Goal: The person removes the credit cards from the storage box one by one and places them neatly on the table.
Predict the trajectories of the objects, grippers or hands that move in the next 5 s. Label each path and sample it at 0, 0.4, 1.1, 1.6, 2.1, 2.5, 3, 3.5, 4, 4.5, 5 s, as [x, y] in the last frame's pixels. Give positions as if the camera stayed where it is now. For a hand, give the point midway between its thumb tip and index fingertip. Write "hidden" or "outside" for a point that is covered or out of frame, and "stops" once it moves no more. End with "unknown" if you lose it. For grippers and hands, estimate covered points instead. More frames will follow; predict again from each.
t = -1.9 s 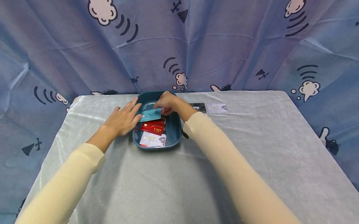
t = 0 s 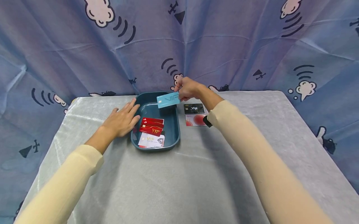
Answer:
teal VIP card: [168, 100] [183, 96] [206, 107] [214, 116] [219, 118] [220, 119] [220, 119] [217, 119] stops
right hand: [183, 96] [198, 92] [220, 103] [227, 112] [231, 115] [232, 115] [231, 115] [221, 97] [194, 90] [172, 103] [165, 114]

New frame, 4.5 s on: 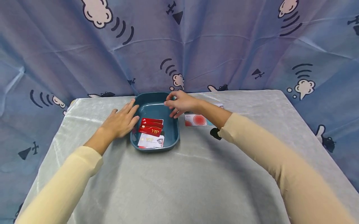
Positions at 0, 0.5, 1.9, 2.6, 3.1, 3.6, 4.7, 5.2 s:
red VIP card: [150, 130] [150, 130] [149, 125] [148, 125] [149, 126] [155, 123] [176, 107] [188, 107]
right hand: [171, 103] [165, 114] [158, 115] [156, 114] [158, 118] [164, 116] [187, 102] [198, 102]

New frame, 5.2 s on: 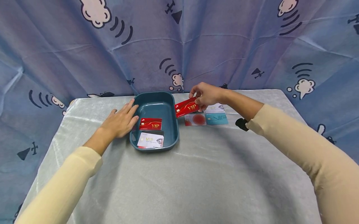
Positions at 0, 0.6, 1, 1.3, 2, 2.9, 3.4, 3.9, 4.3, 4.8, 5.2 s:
red VIP card: [187, 107] [196, 119] [198, 127] [199, 129] [199, 131] [189, 132] stops
right hand: [198, 101] [206, 113] [208, 120] [209, 123] [209, 127] [200, 109] [178, 96] [166, 106] [162, 111] stops

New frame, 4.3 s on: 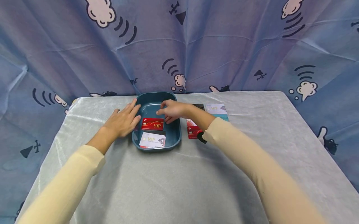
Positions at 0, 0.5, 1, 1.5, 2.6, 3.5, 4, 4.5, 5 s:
red VIP card: [153, 124] [153, 124] [152, 125] [151, 125] [151, 126] [149, 127] [153, 126] [160, 123] [177, 116]
right hand: [164, 111] [163, 112] [161, 111] [160, 112] [160, 111] [158, 116] [163, 118] [170, 114] [188, 109]

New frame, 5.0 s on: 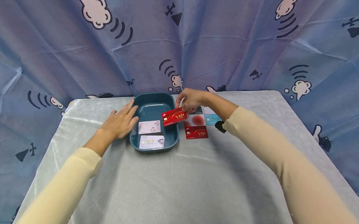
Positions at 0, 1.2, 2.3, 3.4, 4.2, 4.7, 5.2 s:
red VIP card: [174, 116] [213, 124] [220, 132] [225, 129] stops
right hand: [185, 110] [223, 118] [231, 126] [210, 109] [168, 105] [162, 111] [159, 113]

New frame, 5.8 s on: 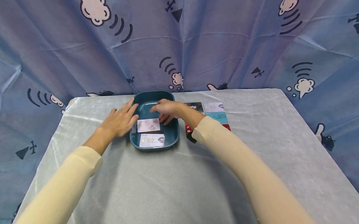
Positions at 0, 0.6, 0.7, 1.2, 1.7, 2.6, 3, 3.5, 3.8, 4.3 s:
pale pink illustrated card: [149, 125] [148, 124] [148, 124] [148, 124] [148, 127] [164, 127] [176, 122] [186, 123] [196, 131] [202, 140]
right hand: [159, 110] [159, 112] [159, 113] [159, 116] [159, 120] [174, 120] [186, 116] [198, 116] [208, 124] [214, 134]

